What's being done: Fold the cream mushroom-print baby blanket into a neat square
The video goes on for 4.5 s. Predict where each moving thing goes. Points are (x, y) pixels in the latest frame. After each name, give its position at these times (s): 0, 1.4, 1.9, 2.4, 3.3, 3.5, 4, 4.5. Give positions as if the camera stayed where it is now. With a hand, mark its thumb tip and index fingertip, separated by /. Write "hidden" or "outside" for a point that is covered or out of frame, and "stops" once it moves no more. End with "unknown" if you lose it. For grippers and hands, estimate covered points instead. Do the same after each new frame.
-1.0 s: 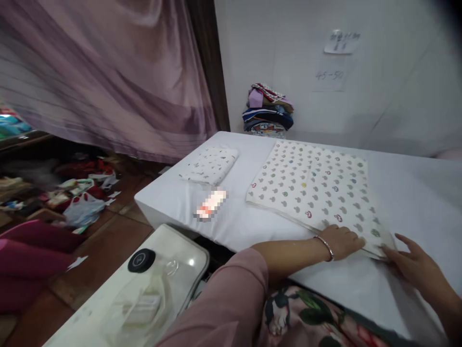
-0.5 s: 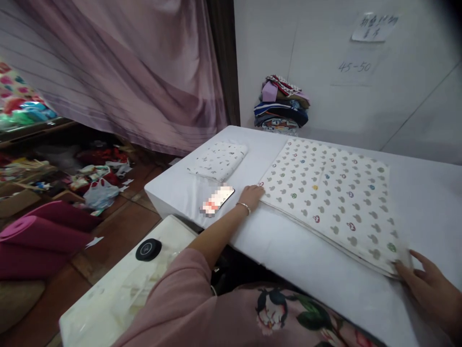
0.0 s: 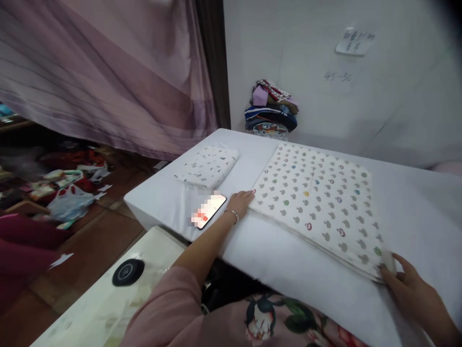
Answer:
cream mushroom-print baby blanket: (319, 196) (322, 171) (361, 122) (323, 184) (323, 196) stops
left hand: (244, 203)/(256, 197) (278, 147)/(278, 147) (293, 89)/(291, 89) (260, 202)/(258, 200) (254, 211)/(251, 202) (270, 222)/(270, 212) (304, 239)/(302, 239) (305, 244)/(304, 242)
right hand: (381, 266)/(388, 252) (403, 184)/(402, 181) outside (403, 250)/(395, 242) (396, 279)/(389, 272) (388, 276)/(381, 265) (327, 253)/(320, 249) (327, 254)/(321, 250)

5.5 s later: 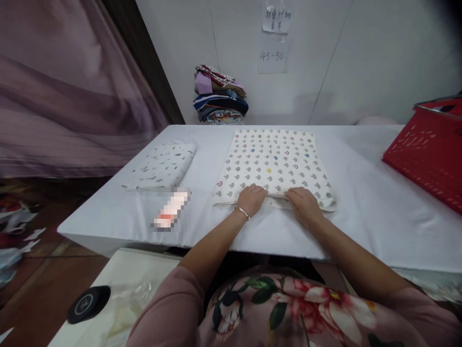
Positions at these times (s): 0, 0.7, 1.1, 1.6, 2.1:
left hand: (264, 195)/(267, 195) (263, 191)/(267, 192) (264, 204)/(265, 205) stops
right hand: (289, 198)/(283, 196) (288, 195)/(281, 192) (286, 210)/(280, 207) (297, 203)/(291, 205) (274, 183)/(272, 174)

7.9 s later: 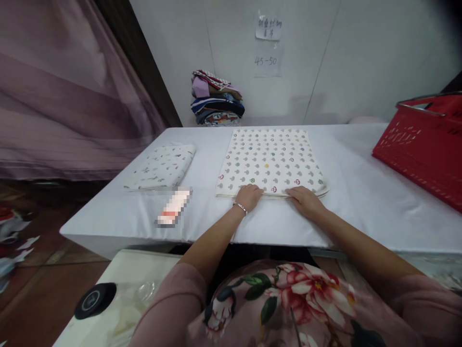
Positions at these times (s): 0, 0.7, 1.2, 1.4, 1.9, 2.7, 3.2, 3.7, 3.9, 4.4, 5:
left hand: (260, 194)/(262, 194) (262, 193)/(263, 192) (262, 196)/(265, 194) (262, 197)/(265, 195) (263, 200)/(266, 194) (257, 195)/(262, 191) (258, 192)/(260, 191) (256, 185)/(259, 185) (257, 189)/(258, 192) (255, 197)/(260, 196) (253, 193)/(257, 195)
right hand: (290, 197)/(283, 192) (282, 199)/(274, 198) (278, 197)/(273, 196) (278, 196)/(273, 196) (278, 196)/(274, 197) (276, 197)/(272, 193) (283, 192)/(275, 188) (282, 185)/(276, 184) (281, 192)/(275, 191) (283, 199)/(274, 195) (282, 194)/(277, 193)

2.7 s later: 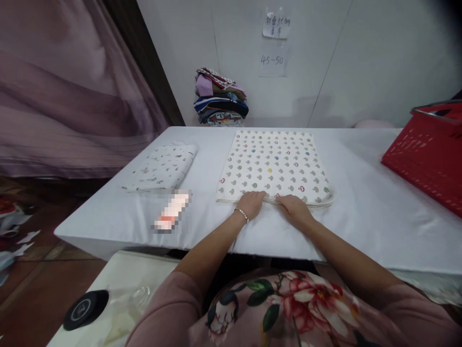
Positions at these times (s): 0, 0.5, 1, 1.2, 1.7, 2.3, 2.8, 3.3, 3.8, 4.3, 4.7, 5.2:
left hand: (259, 201)/(264, 196) (260, 198)/(262, 196) (258, 191)/(262, 191) (260, 195)/(260, 198) (257, 203)/(262, 202) (255, 200)/(259, 201) (254, 211)/(259, 210) (254, 211)/(261, 205) (230, 205)/(234, 203) (213, 208)/(223, 202) (227, 209)/(230, 205) (231, 206)/(230, 208)
right hand: (279, 204)/(275, 200) (287, 200)/(278, 195) (286, 192)/(279, 190) (284, 199)/(278, 197) (286, 207)/(277, 202) (285, 201)/(280, 200) (287, 212)/(280, 212) (270, 211)/(266, 208) (266, 212)/(260, 208) stops

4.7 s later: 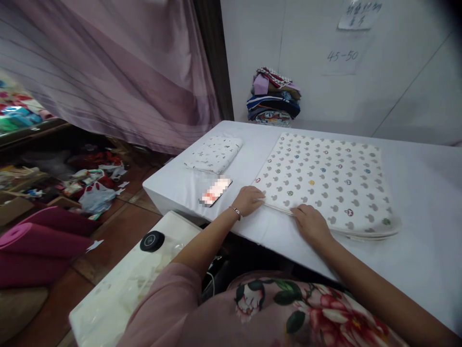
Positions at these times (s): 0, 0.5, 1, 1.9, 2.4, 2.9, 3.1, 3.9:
cream mushroom-print baby blanket: (323, 178) (323, 179) (324, 179) (322, 179) (319, 173) stops
left hand: (262, 202)/(265, 199) (266, 199)/(264, 201) (265, 202)/(265, 203) (264, 202)/(264, 203) (258, 196)/(264, 198) (290, 210)/(294, 209) stops
right hand: (298, 216)/(292, 211) (299, 217)/(292, 211) (299, 218)/(291, 211) (299, 217)/(291, 210) (296, 212)/(291, 209) (296, 211)/(292, 205) (310, 216)/(304, 209) (392, 229)/(379, 223)

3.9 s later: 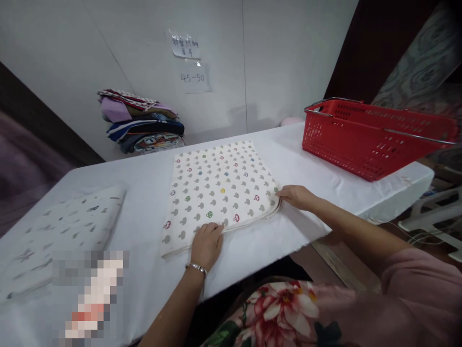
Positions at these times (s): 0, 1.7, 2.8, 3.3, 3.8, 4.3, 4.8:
right hand: (281, 197)/(275, 197) (269, 198)/(264, 202) (281, 212)/(273, 215) (276, 214)/(275, 217) (275, 213)/(274, 216) stops

